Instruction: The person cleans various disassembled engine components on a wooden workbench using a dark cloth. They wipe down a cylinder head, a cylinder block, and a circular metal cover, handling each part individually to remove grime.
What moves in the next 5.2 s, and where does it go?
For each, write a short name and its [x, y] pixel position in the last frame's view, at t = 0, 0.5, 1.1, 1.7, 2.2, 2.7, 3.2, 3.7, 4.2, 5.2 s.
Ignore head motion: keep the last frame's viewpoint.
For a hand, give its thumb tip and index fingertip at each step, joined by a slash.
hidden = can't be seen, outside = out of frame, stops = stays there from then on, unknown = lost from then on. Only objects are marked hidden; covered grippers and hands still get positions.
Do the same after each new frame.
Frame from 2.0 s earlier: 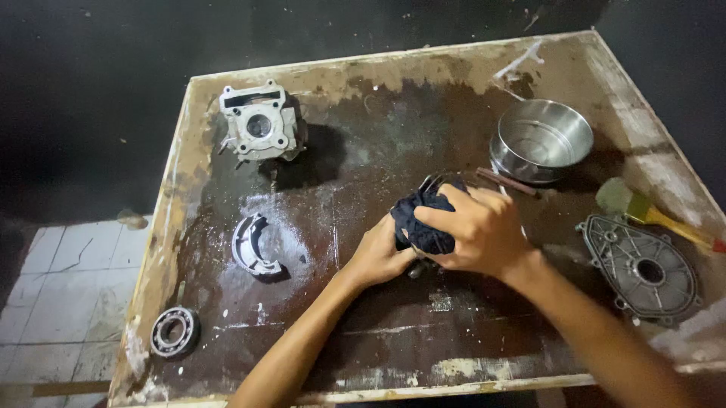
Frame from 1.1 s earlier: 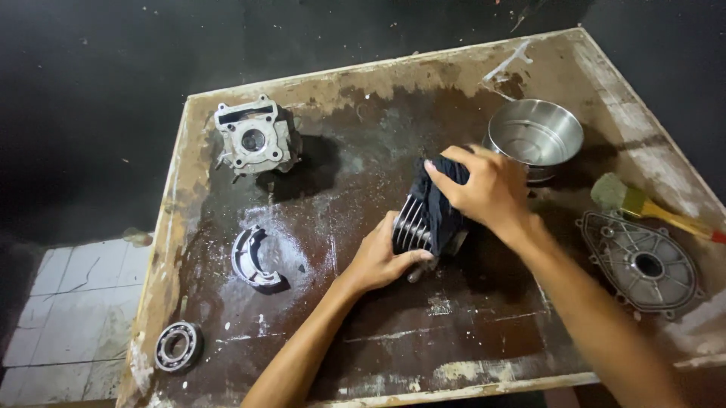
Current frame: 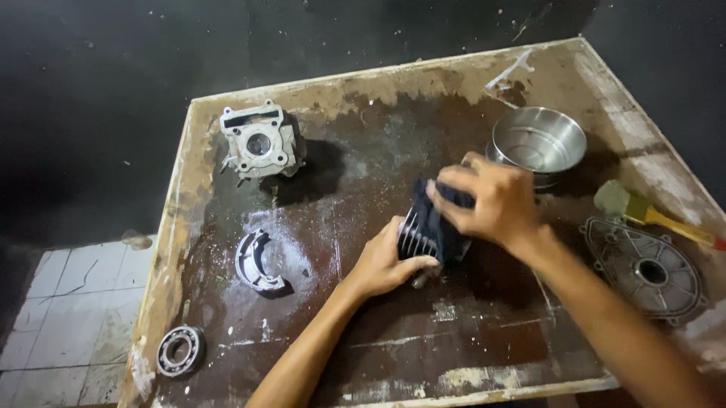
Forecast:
dark cloth: [445, 211] [443, 193] [451, 195] [417, 234] [441, 191] [430, 209] [419, 224] [433, 191] [436, 206] [436, 200]
left hand: [433, 262]/[415, 230] [429, 258]/[413, 228] [430, 257]/[412, 226] [422, 259]/[417, 215] [433, 261]/[414, 226] [431, 264]/[413, 228] [423, 258]/[410, 215] [432, 260]/[413, 227] stops
right hand: [432, 190]/[442, 180] [414, 237]/[423, 181] [438, 194]/[442, 177] [414, 262]/[403, 238] [426, 199]/[428, 178] [415, 211]/[421, 191] [411, 254]/[405, 225] [423, 194]/[426, 175] [421, 218]/[423, 199] [423, 205]/[424, 180]

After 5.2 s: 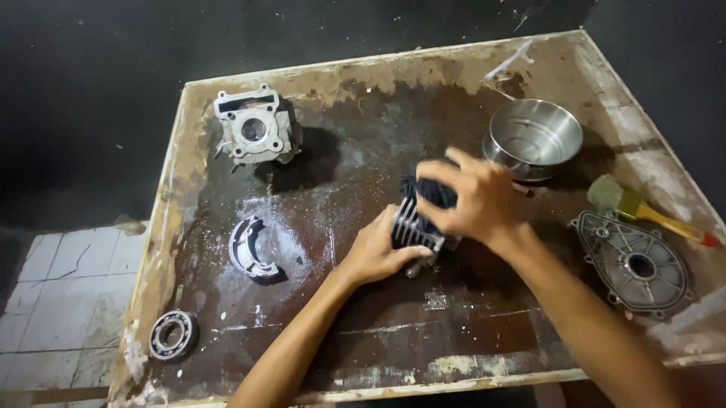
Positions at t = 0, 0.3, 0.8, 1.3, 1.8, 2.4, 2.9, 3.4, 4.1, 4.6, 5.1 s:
dark cloth: [432, 190] [434, 177] [426, 210] [440, 205] [426, 206] [452, 187] [473, 177] [455, 204] [430, 196] [435, 194] [439, 191]
finned cylinder block: [422, 229] [426, 227] [413, 231] [418, 230] [413, 233] [426, 227] [408, 215] [408, 206] [385, 198] [388, 197] [392, 204]
left hand: [427, 253]/[409, 216] [428, 252]/[409, 221] [421, 252]/[406, 212] [425, 253]/[411, 219] [427, 253]/[412, 223] [428, 254]/[411, 212] [415, 208]/[411, 202] [409, 167]/[418, 186] [353, 180]/[384, 178] [351, 179]/[366, 174] [372, 198]/[356, 175]
right hand: [419, 195]/[421, 170] [420, 177]/[424, 159] [412, 230]/[414, 206] [429, 209]/[434, 195] [410, 215]/[417, 195] [441, 181]/[447, 169] [476, 168]/[483, 158] [444, 202]/[450, 188] [421, 185]/[423, 175] [426, 184]/[430, 171] [433, 175]/[437, 166]

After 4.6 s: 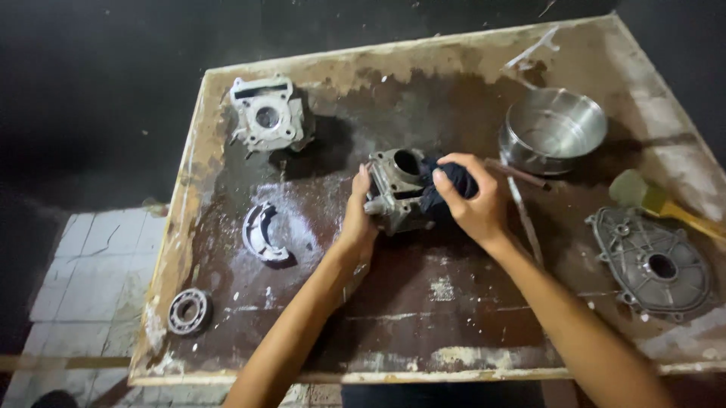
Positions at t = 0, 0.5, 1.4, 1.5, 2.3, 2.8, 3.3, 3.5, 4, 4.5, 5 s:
dark cloth: [448, 187] [452, 184] [436, 224] [451, 197] [451, 199] [435, 209] [390, 192] [397, 184] [410, 181] [467, 181] [462, 201]
finned cylinder block: [399, 189] [403, 197] [419, 204] [419, 205] [420, 200] [416, 199] [416, 220] [420, 216] [416, 212] [418, 201] [419, 202]
left hand: [362, 170]/[378, 165] [383, 190]/[368, 166] [417, 206]/[410, 171] [418, 205]/[411, 171] [422, 202]/[406, 168] [411, 216]/[387, 169] [418, 226]/[387, 178] [425, 223]/[375, 176] [422, 222]/[381, 170] [422, 221]/[391, 171] [422, 221]/[396, 175]
right hand: [439, 176]/[443, 164] [447, 168]/[451, 158] [425, 242]/[427, 216] [445, 195]/[452, 177] [435, 211]/[448, 193] [428, 230]/[430, 203] [384, 201]/[384, 178] [380, 185]/[383, 164] [407, 184]/[410, 160] [462, 176]/[476, 165] [445, 212]/[456, 185]

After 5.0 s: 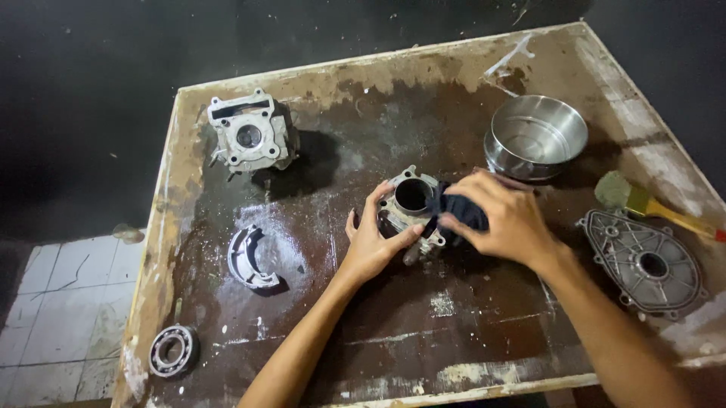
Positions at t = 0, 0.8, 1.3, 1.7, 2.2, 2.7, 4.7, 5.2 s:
dark cloth: [458, 211] [440, 205] [451, 199] [487, 205] [476, 222] [369, 227] hidden [553, 214]
finned cylinder block: [414, 213] [415, 211] [415, 212] [417, 210] [394, 225] [301, 249] [275, 247] [275, 247]
silver cylinder head: [251, 135] [251, 135] [251, 135] [251, 135] [251, 135] [251, 135] [333, 157] [421, 193]
left hand: [419, 233]/[389, 186] [417, 222]/[395, 187] [420, 225]/[391, 187] [415, 224]/[373, 191] [389, 235]/[365, 206] [306, 267]/[271, 237] [328, 204]/[345, 146] [419, 220]/[434, 167]
right hand: [442, 223]/[452, 195] [427, 204]/[447, 199] [440, 188]/[459, 179] [479, 185]/[493, 198] [456, 206]/[455, 205] [351, 213]/[357, 218] unknown

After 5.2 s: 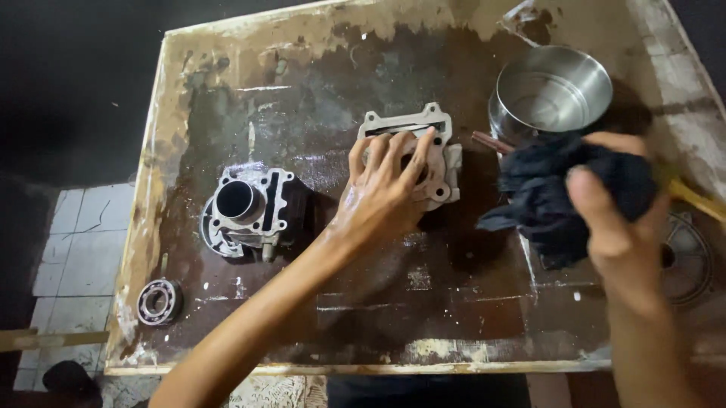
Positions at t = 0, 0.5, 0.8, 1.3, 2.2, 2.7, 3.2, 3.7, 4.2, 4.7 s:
dark cloth: [569, 195] [502, 138] [421, 162] [401, 186] [421, 137] [386, 163] [372, 121] [383, 190] [393, 163] [384, 185]
silver cylinder head: [411, 161] [401, 159] [399, 163] [394, 163] [389, 160] [384, 153] [382, 158] [382, 153] [389, 150] [402, 153]
left hand: [415, 189]/[433, 130] [424, 223]/[381, 135] [402, 215]/[390, 136] [409, 206]/[385, 134] [409, 211]/[379, 135] [412, 210]/[362, 132] [419, 214]/[341, 125] [414, 209]/[346, 128] [410, 204]/[365, 134] [410, 206]/[369, 135]
right hand: [580, 176]/[588, 149] [483, 134]/[515, 101] [424, 180]/[427, 150] [392, 202]/[418, 164] [414, 176]/[430, 135] [383, 139]/[406, 125] [359, 145]/[379, 110] [374, 187]/[404, 146] [384, 199]/[401, 154] [381, 195]/[411, 155]

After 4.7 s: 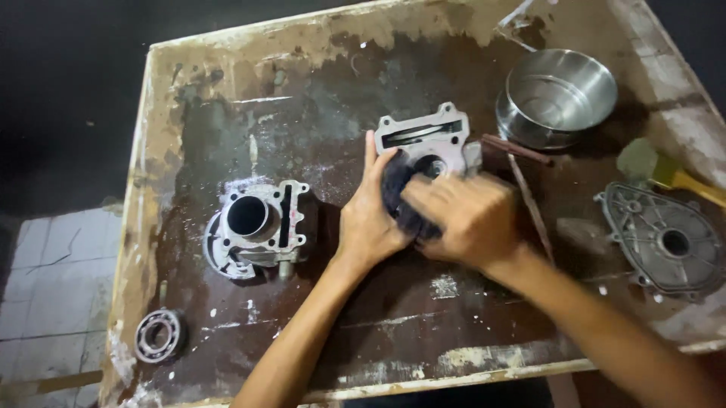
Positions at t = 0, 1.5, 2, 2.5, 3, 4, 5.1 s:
dark cloth: [407, 195] [426, 204] [448, 168] [457, 138] [437, 176] [433, 199] [451, 163]
right hand: [407, 205]/[430, 164] [434, 204]/[438, 172] [445, 169]/[462, 147] [455, 137]/[475, 120] [434, 192]/[441, 159] [430, 208]/[440, 175] [435, 190]/[448, 164]

